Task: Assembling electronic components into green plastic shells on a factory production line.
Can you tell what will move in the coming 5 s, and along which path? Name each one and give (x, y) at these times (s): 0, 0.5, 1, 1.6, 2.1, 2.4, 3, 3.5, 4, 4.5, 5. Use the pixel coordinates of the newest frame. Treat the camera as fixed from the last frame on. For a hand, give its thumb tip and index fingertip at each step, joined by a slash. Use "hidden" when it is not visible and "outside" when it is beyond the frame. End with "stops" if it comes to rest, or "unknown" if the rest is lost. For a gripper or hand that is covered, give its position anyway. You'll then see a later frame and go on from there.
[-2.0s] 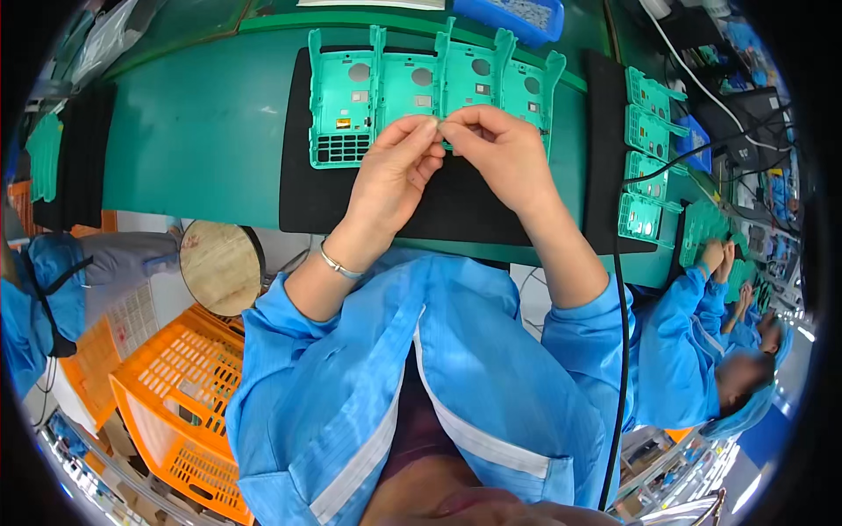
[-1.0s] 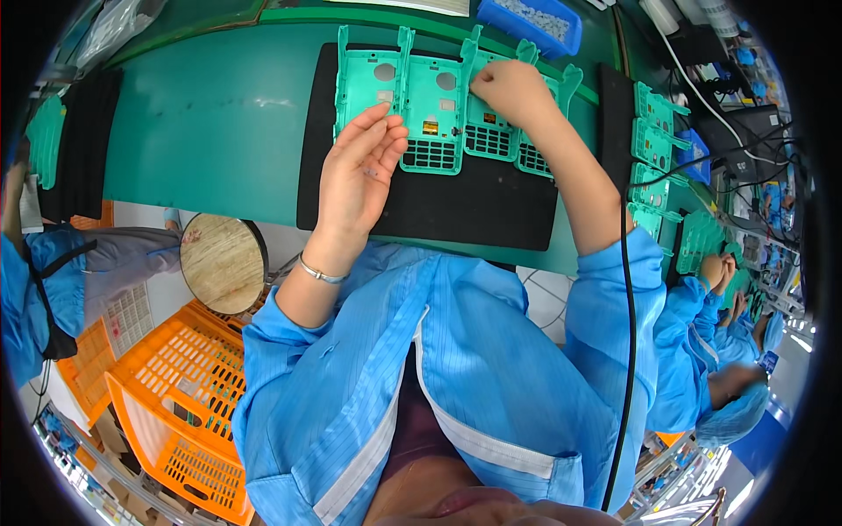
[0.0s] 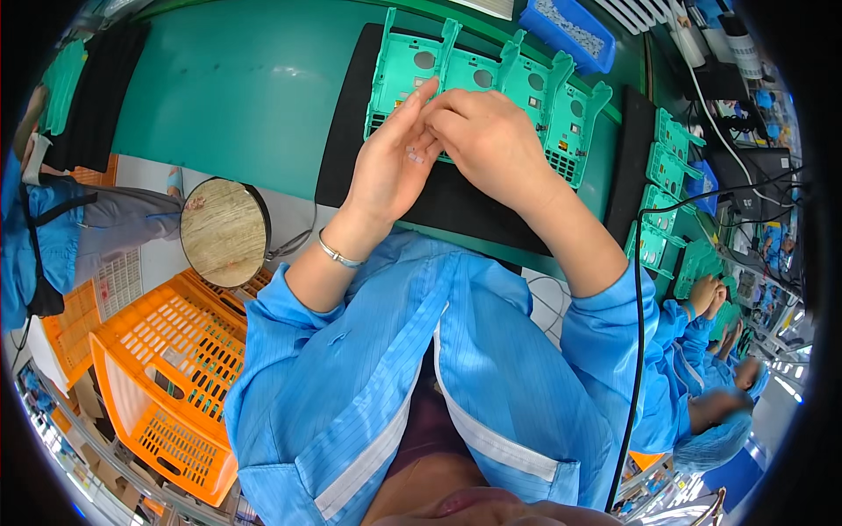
handful of small clear parts: (414, 154) (412, 159) (377, 150) (371, 153) (363, 141) (366, 141) (336, 143) (337, 141) (337, 142) (340, 146) hidden
left hand: (410, 99)/(440, 87) (413, 106)/(439, 93) (378, 104)/(394, 85) (375, 104)/(390, 87) (348, 94)/(371, 72) (334, 90)/(371, 69) (312, 104)/(333, 80) (324, 101)/(341, 80) (329, 100)/(343, 81) (333, 102)/(344, 83) (331, 95)/(346, 83)
right hand: (448, 135)/(443, 126) (448, 143)/(448, 137) (456, 89)/(456, 95) (450, 93)/(455, 97) (465, 115)/(449, 95) (390, 154)/(386, 142) (391, 76)/(400, 83) (391, 74)/(405, 85) (404, 98)/(388, 77) (408, 100)/(391, 73) (431, 116)/(411, 88)

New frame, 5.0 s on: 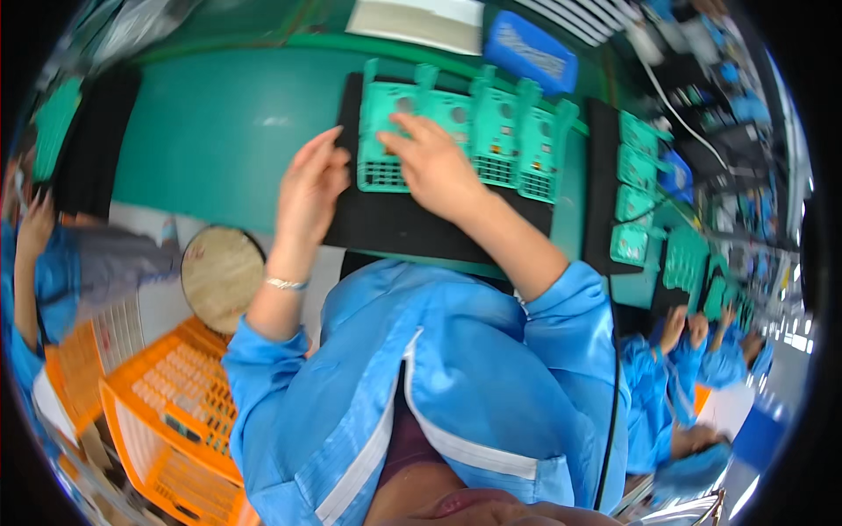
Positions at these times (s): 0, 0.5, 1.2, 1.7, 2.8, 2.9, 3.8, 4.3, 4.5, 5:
black mat with four green shells: (447, 160) (460, 166) (532, 178) (561, 195) (572, 184) stops
left hand: (326, 146)/(337, 132) (322, 134)/(309, 154) (379, 202)/(357, 210) (492, 306)/(493, 309) (357, 72)/(371, 78) (355, 69)/(369, 74) (365, 45)/(386, 46) (352, 73)/(371, 70) (334, 65)/(348, 71) (288, 356)/(311, 376)
right hand: (417, 158)/(397, 134) (540, 177)/(551, 175) (621, 126)/(631, 116) (601, 102)/(609, 90) (448, 33)/(456, 30) (448, 33)/(456, 30) (378, 61)/(376, 54) (366, 106)/(360, 97) (382, 114)/(378, 102) (300, 135)/(311, 112)

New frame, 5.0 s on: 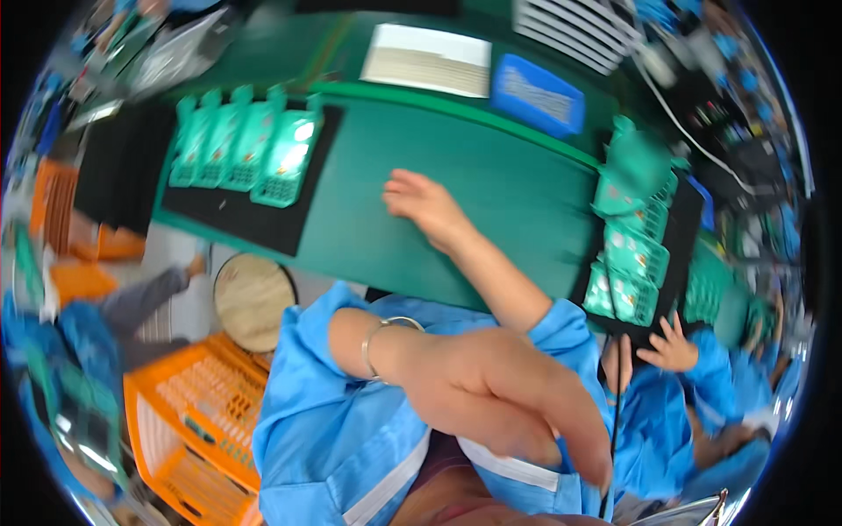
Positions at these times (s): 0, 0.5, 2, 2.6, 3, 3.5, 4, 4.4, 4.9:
black mat with four green shells: (247, 168) (247, 168) (467, 205) stops
left hand: (545, 458)/(550, 469) (455, 504)/(494, 505) (451, 192)/(463, 199) (468, 208)/(476, 202) (476, 208)/(483, 207) (474, 210)/(483, 208) (476, 211)/(483, 210) (491, 221)/(499, 221) (465, 220)/(477, 216)
right hand: (388, 202)/(391, 177) (321, 167)/(345, 139) (560, 210)/(559, 204) (541, 240)/(542, 228) (502, 228)/(498, 221) (505, 228)/(501, 222) (506, 229)/(501, 222) (510, 231)/(506, 229) (532, 202)/(532, 204)

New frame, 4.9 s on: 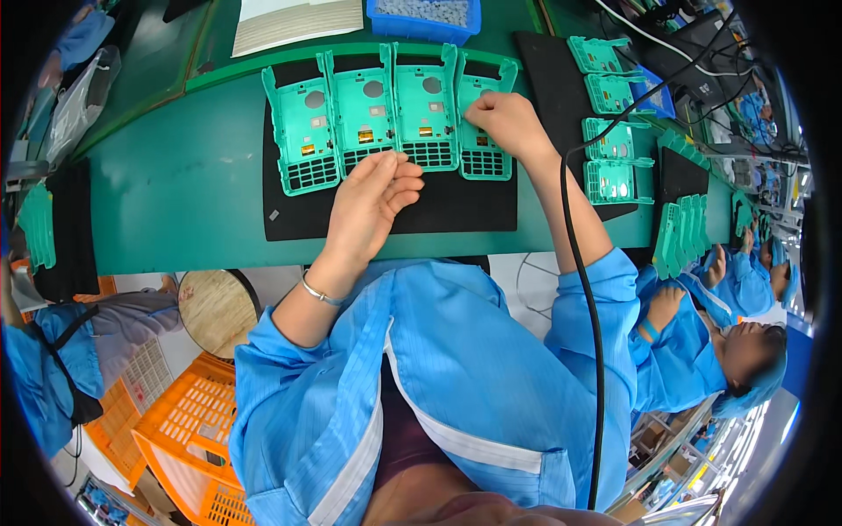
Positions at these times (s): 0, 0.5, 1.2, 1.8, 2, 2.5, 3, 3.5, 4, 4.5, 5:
left hand: (386, 159)/(403, 150) (363, 153)/(375, 147) (362, 146)/(372, 142) (375, 145)/(384, 143) (375, 144)/(384, 143) (366, 154)/(380, 135) (323, 157)/(339, 148) (314, 154)/(323, 146) (308, 151)/(325, 138) (317, 156)/(345, 137) (310, 167)/(322, 146)
right hand: (472, 114)/(474, 117) (472, 116)/(473, 119) (464, 139)/(455, 122) (401, 157)/(398, 151) (400, 153)/(398, 150) (417, 108)/(422, 109) (416, 102)/(418, 99) (421, 116)/(415, 99) (435, 132)/(411, 111) (352, 158)/(356, 154) (357, 114)/(367, 112)

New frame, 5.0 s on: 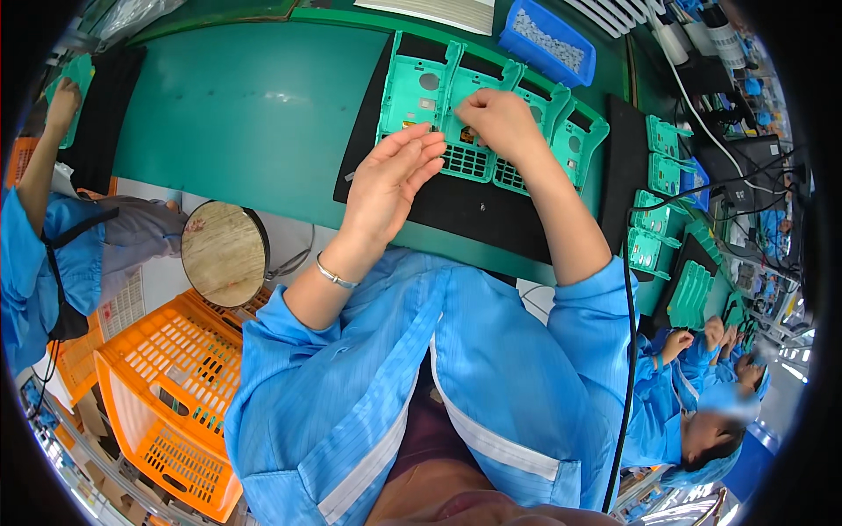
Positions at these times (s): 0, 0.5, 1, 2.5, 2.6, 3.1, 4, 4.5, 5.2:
left hand: (414, 142)/(427, 127) (376, 128)/(390, 123) (372, 126)/(381, 121) (378, 127)/(391, 120) (376, 126)/(394, 118) (347, 131)/(369, 121) (379, 141)/(369, 122) (388, 138)/(370, 115) (380, 136)/(365, 121)
right hand: (462, 110)/(467, 112) (458, 107)/(468, 117) (471, 115)/(460, 103) (401, 131)/(401, 127) (402, 125)/(404, 124) (405, 95)/(414, 95) (422, 103)/(423, 102) (413, 117)/(406, 103) (561, 176)/(565, 158)

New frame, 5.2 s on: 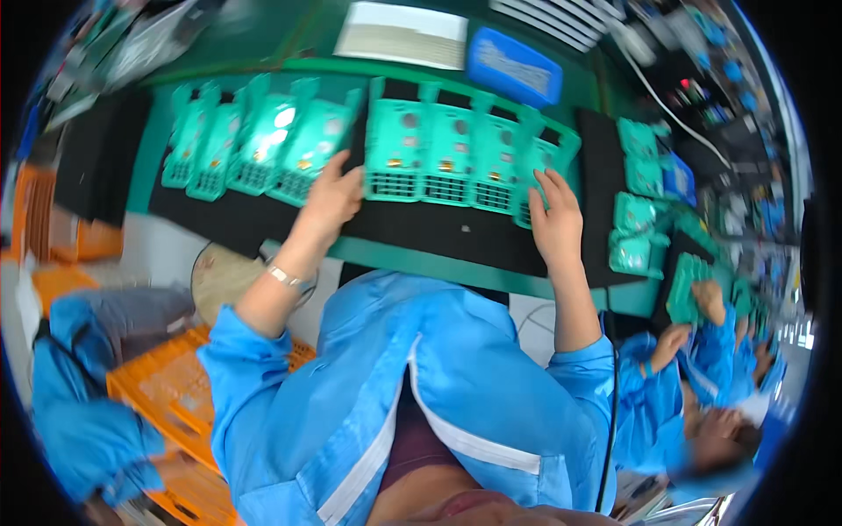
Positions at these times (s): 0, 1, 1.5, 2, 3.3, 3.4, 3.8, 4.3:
black mat with four green shells: (460, 171) (458, 220) (549, 185) (609, 207) (617, 194) stops
black mat with four green shells: (250, 160) (250, 160) (250, 160) (250, 160) (250, 160) (250, 160) (243, 167) (348, 165)
left hand: (361, 172)/(348, 158) (332, 199)/(321, 208) (485, 231)/(459, 238) (586, 320)/(585, 315) (173, 143)/(176, 135) (173, 138)/(175, 131) (165, 151)/(169, 145) (221, 166)/(227, 165)
right hand: (533, 192)/(535, 173) (550, 210)/(557, 197) (631, 149)/(632, 130) (646, 139)/(650, 121) (553, 246)/(543, 239) (544, 249)/(535, 242) (402, 200)/(396, 188) (444, 171)/(450, 150)

